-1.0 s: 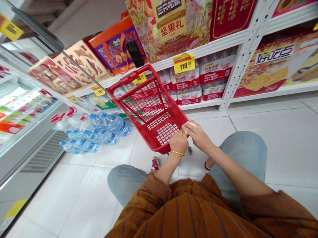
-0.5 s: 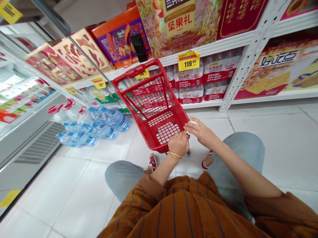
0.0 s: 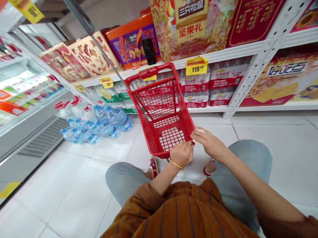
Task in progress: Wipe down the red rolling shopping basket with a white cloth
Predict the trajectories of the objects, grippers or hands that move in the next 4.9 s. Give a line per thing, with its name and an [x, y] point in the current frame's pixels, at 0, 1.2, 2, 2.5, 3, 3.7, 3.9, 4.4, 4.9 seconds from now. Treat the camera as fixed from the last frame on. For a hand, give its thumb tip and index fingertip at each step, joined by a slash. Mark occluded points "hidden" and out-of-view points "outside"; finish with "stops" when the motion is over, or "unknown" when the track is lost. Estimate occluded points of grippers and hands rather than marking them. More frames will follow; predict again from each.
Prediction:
red rolling shopping basket: [161, 111] [161, 107] [158, 106] [158, 107] [158, 106] [156, 106] [156, 107] [158, 107] [160, 107]
small white cloth: [196, 134] [179, 138] [177, 131] [175, 133] [173, 138] [172, 125] [170, 126] [167, 128] [167, 130]
left hand: [193, 146]/[192, 142] [175, 142]/[177, 139] [172, 139]/[174, 138] [171, 139]/[173, 138] [171, 140]/[173, 140] [168, 138]/[169, 140] [166, 138]/[167, 140] [161, 139]/[163, 143] [160, 140]/[162, 145]
right hand: [202, 140]/[190, 137] [182, 142]/[174, 136] [179, 134]/[172, 133] [176, 137]/[170, 132] [176, 140]/[168, 137] [172, 125]/[169, 127] [170, 126]/[167, 128] [168, 129]/[164, 130] [168, 131]/[163, 133]

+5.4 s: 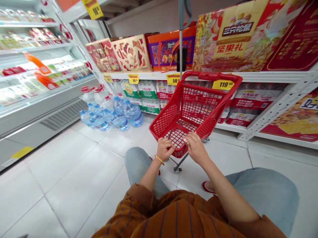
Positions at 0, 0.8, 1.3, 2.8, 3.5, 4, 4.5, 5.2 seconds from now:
red rolling shopping basket: [191, 113] [193, 112] [193, 113] [206, 113] stops
small white cloth: [186, 139] [180, 140] [176, 139] [174, 141] [187, 135] [179, 133] stops
left hand: [175, 145]/[175, 150] [170, 142]/[168, 149] [168, 139]/[165, 147] [172, 140]/[175, 142] [174, 140]/[177, 139] [175, 140]/[178, 139] [174, 140]/[177, 142] [175, 140]/[178, 139]
right hand: [187, 141]/[182, 140] [181, 142]/[176, 139] [177, 141]/[173, 138] [176, 142]/[172, 137] [187, 135]/[183, 131] [179, 138]/[175, 134] [183, 142]/[173, 140] [181, 142]/[173, 138]

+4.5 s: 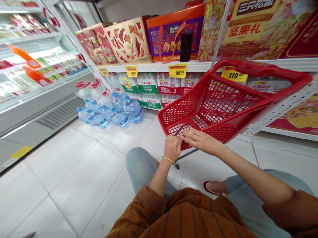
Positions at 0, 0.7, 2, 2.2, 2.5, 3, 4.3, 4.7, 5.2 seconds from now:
red rolling shopping basket: [219, 108] [217, 108] [213, 110] [212, 111] [211, 110] [210, 111] [210, 112] [209, 110] [209, 109]
small white cloth: [185, 135] [185, 134] [191, 136] [197, 133] [199, 131] [187, 136] [194, 126] [197, 127] [210, 123]
left hand: [181, 140]/[184, 141] [182, 140]/[184, 138] [181, 140]/[185, 137] [181, 140]/[185, 137] [181, 139]/[185, 137] [180, 140]/[184, 139] [190, 133]/[193, 128] [187, 132]/[191, 128] [186, 133]/[191, 127]
right hand: [191, 141]/[180, 139] [189, 142]/[180, 137] [192, 139]/[185, 134] [196, 136]/[190, 132] [197, 134]/[192, 130] [187, 140]/[180, 136] [195, 132]/[190, 125] [197, 131]/[191, 127] [209, 125]/[205, 121]

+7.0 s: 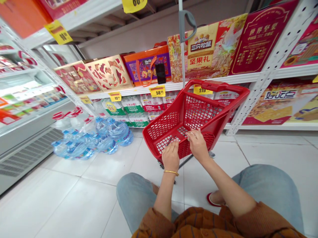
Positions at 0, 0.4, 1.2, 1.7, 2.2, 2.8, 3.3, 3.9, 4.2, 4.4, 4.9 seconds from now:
small white cloth: [189, 134] [179, 140] [189, 134] [183, 134] [182, 132] [186, 133] [197, 125] [185, 133] [187, 132] [188, 132] [197, 125]
left hand: [175, 149]/[178, 140] [175, 149]/[177, 142] [172, 148]/[174, 141] [172, 148]/[173, 140] [181, 142]/[181, 134] [182, 143]/[183, 134] stops
right hand: [189, 137]/[183, 134] [179, 145]/[174, 141] [189, 134]/[184, 132] [178, 145]/[177, 135] [185, 140]/[178, 134] [190, 137]/[185, 132] [199, 129]/[193, 127] [185, 138]/[181, 135] [188, 137]/[183, 134] [189, 136]/[185, 134] [197, 130]/[193, 127]

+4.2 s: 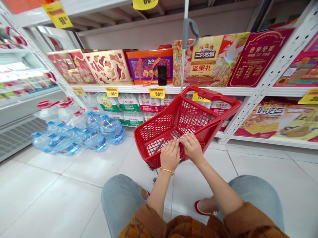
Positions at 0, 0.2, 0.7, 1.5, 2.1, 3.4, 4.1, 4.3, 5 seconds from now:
red rolling shopping basket: [182, 128] [182, 128] [182, 128] [180, 128] [179, 130] [178, 131] stops
small white cloth: [183, 137] [184, 137] [194, 132] [186, 136] [190, 135] [191, 137] [187, 138] [184, 140] [200, 133]
left hand: [178, 149]/[179, 139] [178, 148]/[179, 139] [179, 148]/[180, 139] [176, 149]/[177, 140] [171, 151]/[172, 143] [180, 151]/[181, 141] stops
right hand: [183, 143]/[179, 139] [184, 142]/[180, 139] [193, 136]/[189, 133] [187, 140]/[182, 137] [191, 138]/[187, 136] [193, 142]/[188, 138] [187, 144]/[183, 140] [184, 146]/[179, 141] [200, 139]/[195, 135]

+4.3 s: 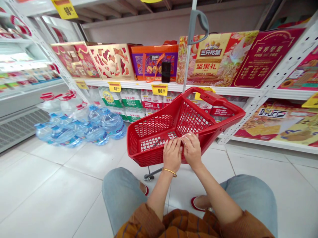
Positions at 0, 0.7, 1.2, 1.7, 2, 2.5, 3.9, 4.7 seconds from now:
small white cloth: [185, 137] [201, 131] [192, 135] [191, 134] [206, 130] [206, 128] [215, 128] [208, 132]
left hand: [180, 147]/[181, 139] [180, 149]/[181, 139] [181, 148]/[181, 139] [179, 149]/[180, 140] [179, 149]/[180, 139] [192, 141]/[194, 131] [195, 142]/[196, 131] [189, 142]/[195, 130]
right hand: [185, 143]/[180, 138] [201, 136]/[196, 133] [193, 140]/[187, 137] [191, 140]/[187, 136] [205, 136]/[200, 132] [206, 135]/[201, 130] [213, 134]/[208, 129] [205, 138]/[202, 133]

